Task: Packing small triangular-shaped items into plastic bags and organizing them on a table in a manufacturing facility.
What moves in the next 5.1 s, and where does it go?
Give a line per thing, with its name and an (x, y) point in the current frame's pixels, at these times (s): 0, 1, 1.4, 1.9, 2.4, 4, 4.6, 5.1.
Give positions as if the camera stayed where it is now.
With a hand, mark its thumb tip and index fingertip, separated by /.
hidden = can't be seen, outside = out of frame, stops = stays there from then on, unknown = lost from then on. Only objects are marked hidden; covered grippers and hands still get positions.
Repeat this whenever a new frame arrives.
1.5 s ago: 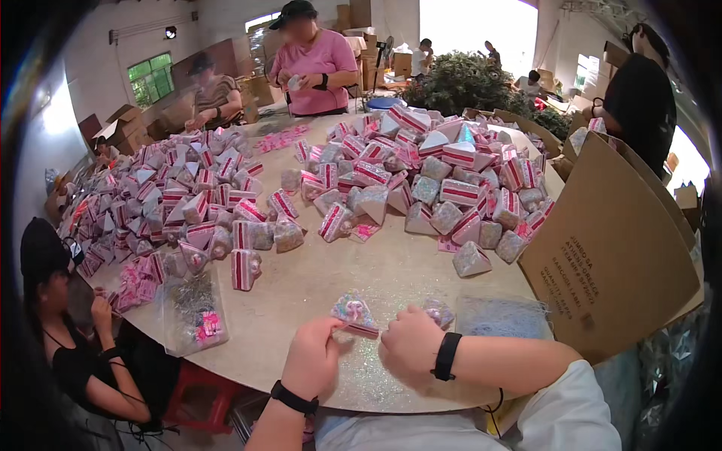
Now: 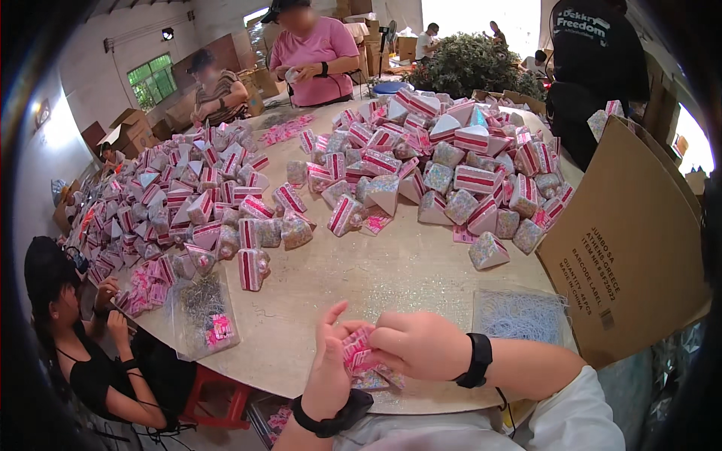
bunch of glittery cake-slice ornaments with pink tags: (367, 366) (328, 409) (321, 409) (319, 400) (365, 434) (363, 412) (315, 397) (324, 404)
glittery cake-slice ornament: (487, 251) hidden hidden (387, 298) hidden hidden hidden hidden
glittery cake-slice ornament: hidden hidden hidden hidden hidden hidden (478, 176) (419, 244)
left hand: (324, 337)/(342, 305) (308, 399)/(317, 395) (297, 396)/(315, 394) (314, 403)/(309, 385) (327, 414)/(359, 392) (365, 418)/(367, 405) (319, 424)/(325, 417) (313, 418)/(321, 413)
right hand: (377, 358)/(379, 342) (456, 246)/(464, 243) (442, 251)/(450, 249) (396, 351)/(401, 340) (362, 422)/(355, 414) outside (470, 183)/(483, 165) (426, 259)/(421, 234)

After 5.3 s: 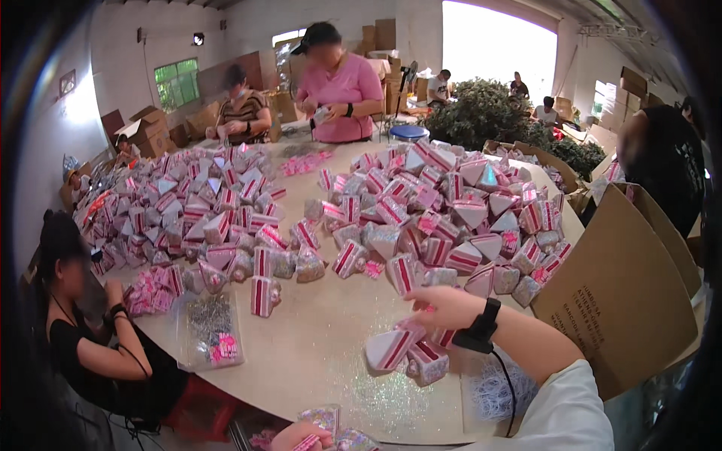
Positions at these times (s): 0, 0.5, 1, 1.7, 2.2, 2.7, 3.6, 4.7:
bunch of glittery cake-slice ornaments with pink tags: (333, 432) (337, 436) (335, 438) (340, 437) (351, 380) (365, 398) (400, 437) (384, 397)
glittery cake-slice ornament: (388, 350) (344, 391) (344, 385) (344, 388) hidden hidden hidden hidden
glittery cake-slice ornament: (426, 363) (426, 385) (426, 385) (426, 385) (426, 385) hidden hidden (418, 394)
left hand: (321, 441)/(329, 437) (325, 436)/(334, 432) (322, 437)/(331, 434) (327, 441)/(335, 437) (300, 428)/(306, 422) (338, 389)/(318, 366) (373, 408)/(376, 378) (374, 382)/(375, 365)
right hand: (415, 320)/(410, 299) (391, 357)/(392, 339) (375, 369)/(378, 349) (371, 370)/(377, 358) (358, 344)/(357, 341) (342, 363)/(349, 364) (392, 396)/(378, 384) (424, 359)/(422, 351)

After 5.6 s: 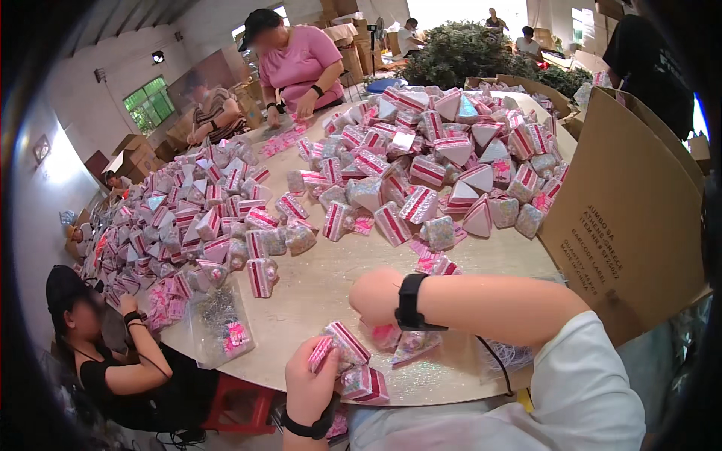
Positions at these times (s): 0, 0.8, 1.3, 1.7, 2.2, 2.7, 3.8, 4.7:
bunch of glittery cake-slice ornaments with pink tags: (352, 366) (327, 368) (367, 369) (365, 360) (357, 371) (360, 365) (363, 339) (385, 341)
glittery cake-slice ornament: (415, 345) (404, 355) (401, 366) hidden hidden hidden hidden hidden
glittery cake-slice ornament: (443, 268) (443, 268) (443, 268) (443, 268) hidden hidden hidden (364, 262)
left hand: (335, 351)/(329, 341) (302, 350)/(303, 342) (352, 345)/(345, 334) (337, 353)/(331, 345) (331, 364)/(323, 357) (337, 356)/(328, 346) (347, 316)/(338, 305) (367, 308)/(370, 305)
right hand: (374, 314)/(373, 310) (365, 331)/(367, 324) (353, 329)/(362, 316) (430, 244)/(438, 242) (428, 265)/(425, 256) (455, 277)/(450, 265) (379, 306)/(362, 305) (388, 296)/(391, 283)

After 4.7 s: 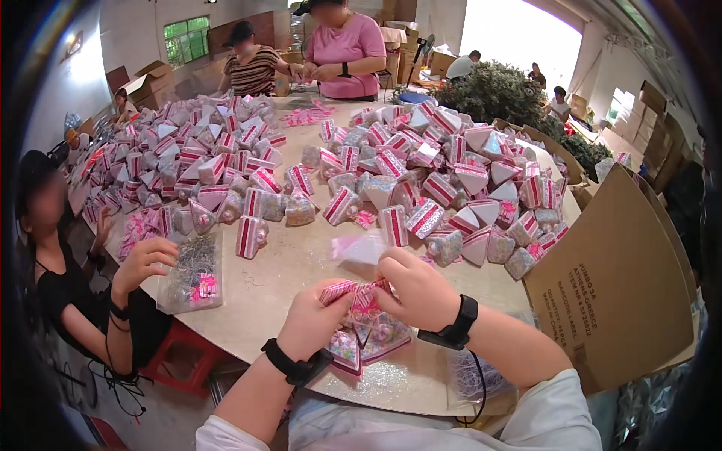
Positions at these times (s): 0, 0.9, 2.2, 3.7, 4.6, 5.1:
bunch of glittery cake-slice ornaments with pink tags: (363, 333) (344, 331) (385, 384) (388, 385) stops
glittery cake-slice ornament: (363, 250) (401, 259) stops
left hand: (354, 296)/(357, 293) (310, 263)/(315, 260) (376, 339)/(380, 318) (387, 362)/(388, 321) (391, 369)/(395, 320) (396, 366)/(400, 328)
right hand: (380, 289)/(386, 278) (414, 333)/(408, 324) (374, 321)/(364, 301) (394, 341)/(395, 321) (406, 352)/(401, 337) (404, 354)/(411, 338)

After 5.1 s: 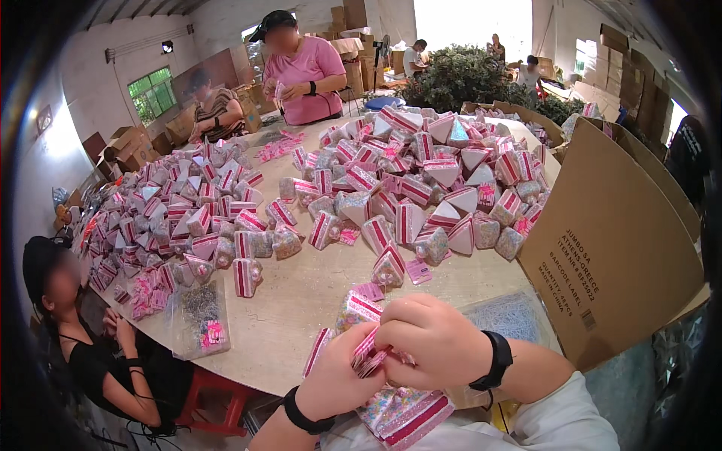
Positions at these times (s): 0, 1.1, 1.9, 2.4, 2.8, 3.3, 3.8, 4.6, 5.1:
bunch of glittery cake-slice ornaments with pink tags: (386, 392) (401, 392) (392, 396) (359, 377) (323, 378) (328, 376) (328, 370) (334, 372) (352, 374)
left hand: (392, 371)/(389, 335) (394, 370)/(397, 349) (390, 380)/(401, 365) (331, 365)/(338, 369) (291, 372)/(297, 370) (294, 374)/(302, 368) (296, 373)/(304, 367) (307, 372)/(313, 366) (326, 370)/(330, 369)
right hand: (390, 359)/(391, 344) (391, 356)/(376, 329) (399, 367)/(398, 352) (462, 343)/(459, 329) (494, 376)/(491, 371) (493, 340)/(486, 331) (521, 390)/(524, 386) (526, 386)/(531, 384) (530, 378)/(529, 378)

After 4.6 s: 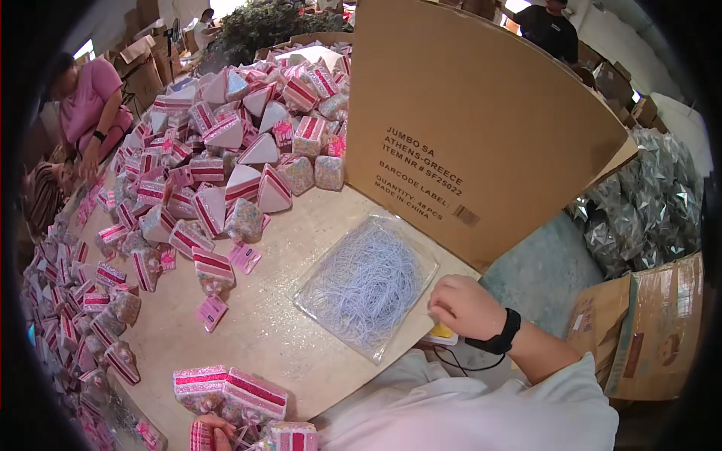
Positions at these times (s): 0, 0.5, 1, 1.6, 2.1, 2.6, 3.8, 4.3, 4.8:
bunch of glittery cake-slice ornaments with pink tags: (239, 413) (251, 408) (291, 413) (288, 420) (293, 418) (294, 418) (289, 407) (278, 398) (282, 400)
thin white tie string: hidden (426, 306) (269, 415) (264, 406) (269, 401) (266, 410) (296, 380) (290, 381) (283, 396)
left hand: (220, 429)/(219, 420) (228, 421)/(230, 417) (262, 396)/(267, 391) (265, 390)/(269, 386) (273, 390)/(278, 385) (277, 386)/(281, 383) (316, 423)/(297, 375) (279, 411)/(286, 388) (286, 415)/(281, 392)
right hand: (435, 312)/(440, 307) (433, 308)/(431, 308) (307, 422)/(291, 419) (287, 409)/(279, 404) (296, 409)/(289, 402) (293, 414)/(285, 412) (321, 400)/(293, 393) (320, 388)/(298, 386) (324, 396)/(300, 396)

